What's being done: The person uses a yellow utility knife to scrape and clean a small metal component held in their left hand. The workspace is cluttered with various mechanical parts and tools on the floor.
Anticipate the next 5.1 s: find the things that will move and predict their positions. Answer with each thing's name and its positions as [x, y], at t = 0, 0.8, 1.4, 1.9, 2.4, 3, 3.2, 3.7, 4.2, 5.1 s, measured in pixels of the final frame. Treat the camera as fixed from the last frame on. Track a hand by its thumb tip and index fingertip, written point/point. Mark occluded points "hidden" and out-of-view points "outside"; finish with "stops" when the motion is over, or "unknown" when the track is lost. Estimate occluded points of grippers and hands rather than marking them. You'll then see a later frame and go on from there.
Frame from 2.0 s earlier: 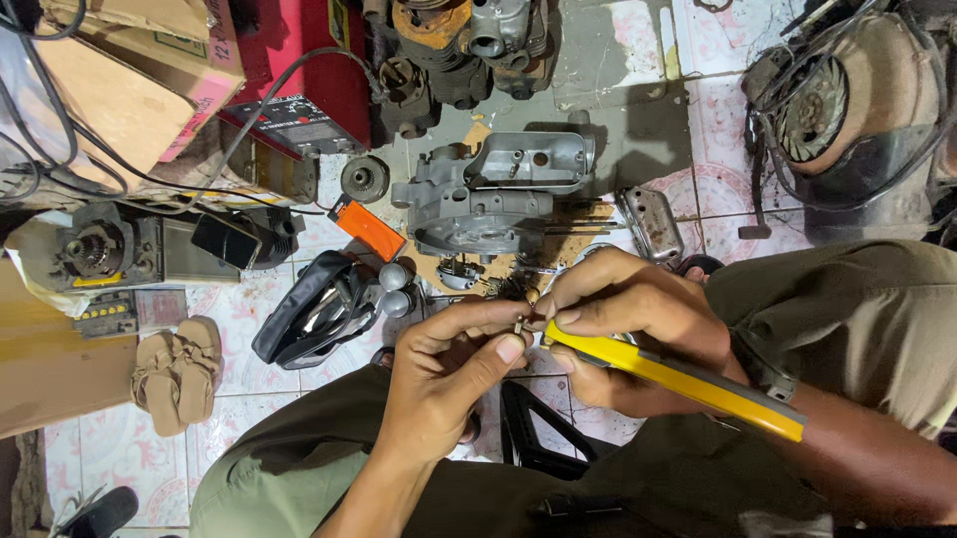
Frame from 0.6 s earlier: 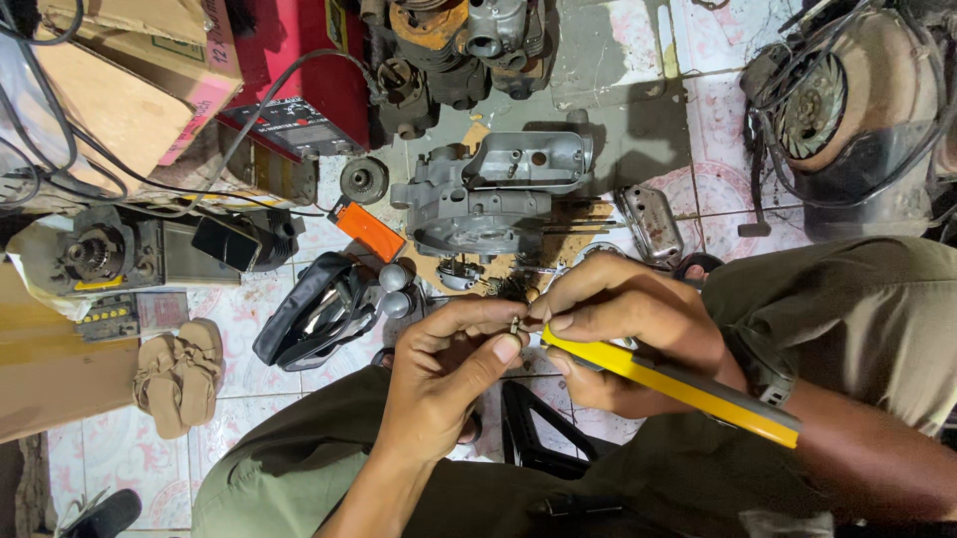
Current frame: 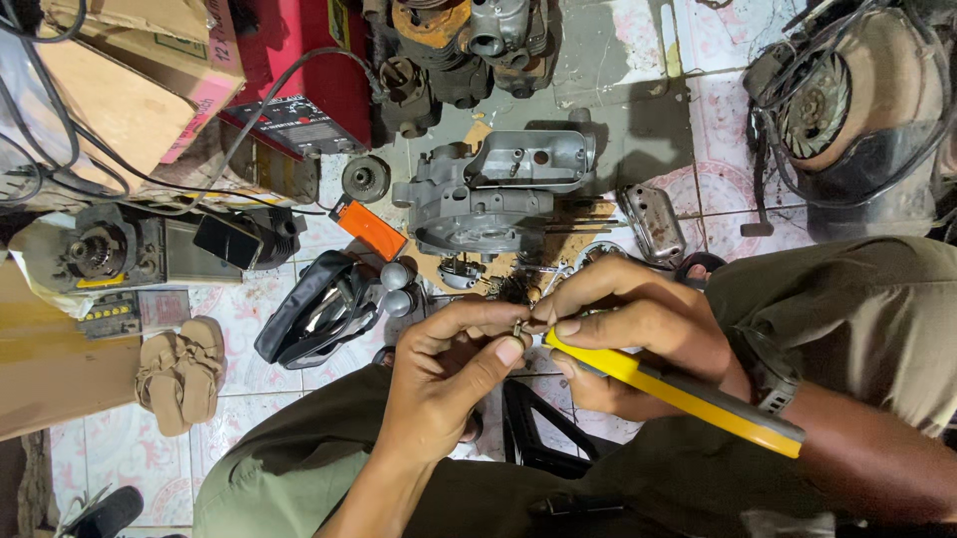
yellow utility knife: [673, 389] [675, 387] [679, 386] [681, 385] [686, 385] [689, 386] [685, 386] [684, 389] [675, 401] [697, 376]
right hand: [562, 367]/[561, 331] [560, 365]/[562, 328] [558, 365]/[565, 331] [565, 366]/[568, 330] [569, 367]/[576, 329] [569, 362]/[577, 323] [572, 367]/[575, 323] [569, 370]/[573, 326] [573, 345]/[552, 329] [574, 354]/[587, 319]

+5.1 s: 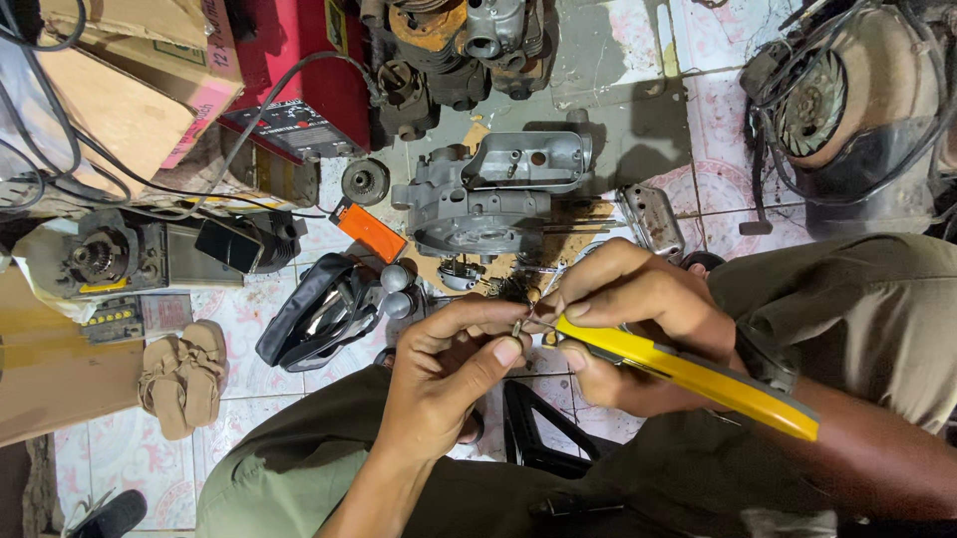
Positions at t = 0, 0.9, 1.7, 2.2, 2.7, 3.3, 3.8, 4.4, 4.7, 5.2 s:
yellow utility knife: [686, 372] [675, 379] [679, 380] [679, 382] [629, 407] [691, 341] [689, 356] [693, 361] stops
right hand: [566, 352]/[578, 317] [558, 360]/[560, 321] [558, 356]/[570, 327] [564, 358]/[566, 323] [537, 356]/[566, 303] [565, 349]/[567, 305] stops

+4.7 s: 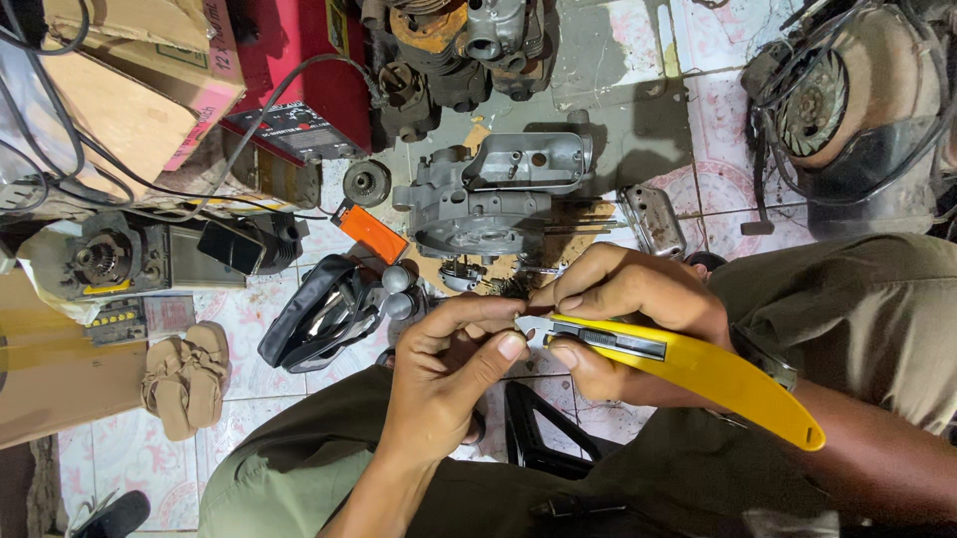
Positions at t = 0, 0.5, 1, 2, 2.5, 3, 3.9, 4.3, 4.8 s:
right hand: [558, 351]/[570, 312] [561, 351]/[570, 310] [560, 342]/[557, 307] [561, 351]/[550, 313] [562, 354]/[551, 325] [561, 348]/[555, 319] stops

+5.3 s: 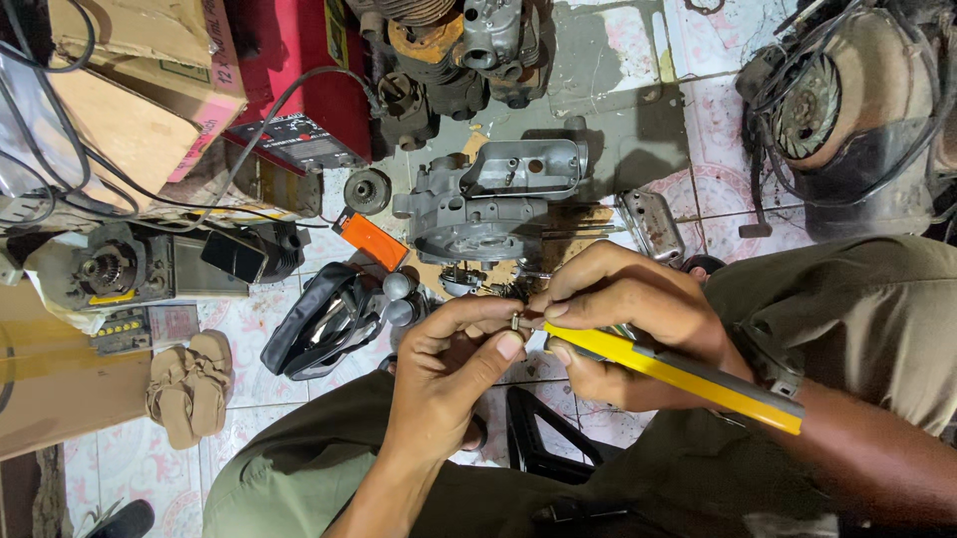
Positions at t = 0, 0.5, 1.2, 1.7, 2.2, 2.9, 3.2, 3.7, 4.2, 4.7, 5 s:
yellow utility knife: [671, 374] [690, 349] [686, 333] [681, 329] [684, 332] [687, 347] [679, 352] [669, 367] [665, 377] stops
right hand: [562, 350]/[555, 314] [573, 343]/[565, 305] [564, 337]/[568, 300] [560, 336]/[568, 303] [560, 340]/[572, 310] [562, 341]/[579, 305] [561, 337]/[570, 300] [558, 343]/[559, 308] [556, 344]/[557, 314] stops

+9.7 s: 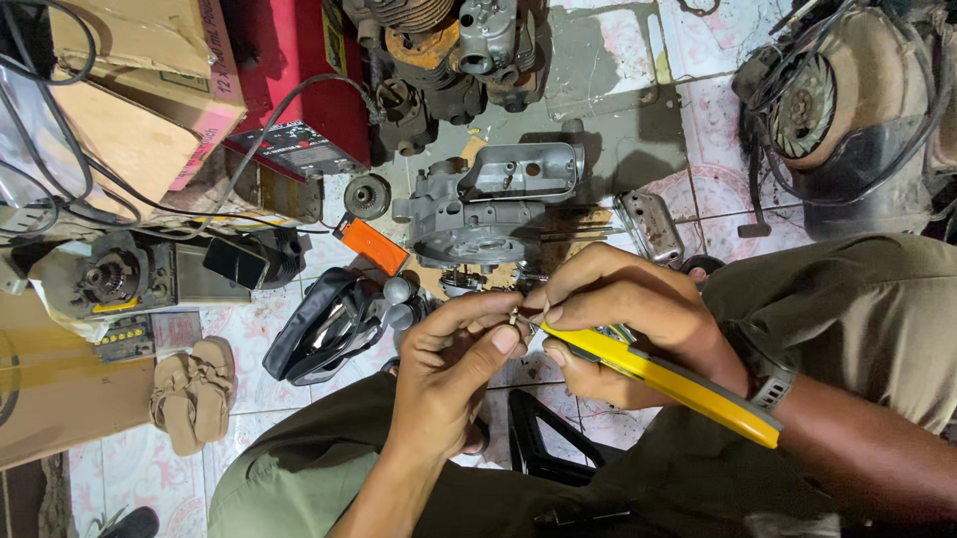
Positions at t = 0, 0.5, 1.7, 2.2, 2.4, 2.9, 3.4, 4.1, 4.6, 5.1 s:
right hand: [553, 353]/[549, 319] [553, 355]/[549, 321] [555, 348]/[555, 313] [558, 346]/[562, 308] [559, 350]/[558, 312] [560, 345]/[569, 311] [554, 345]/[562, 311] [551, 335]/[561, 312] [549, 334]/[563, 312] [550, 344]/[563, 314]

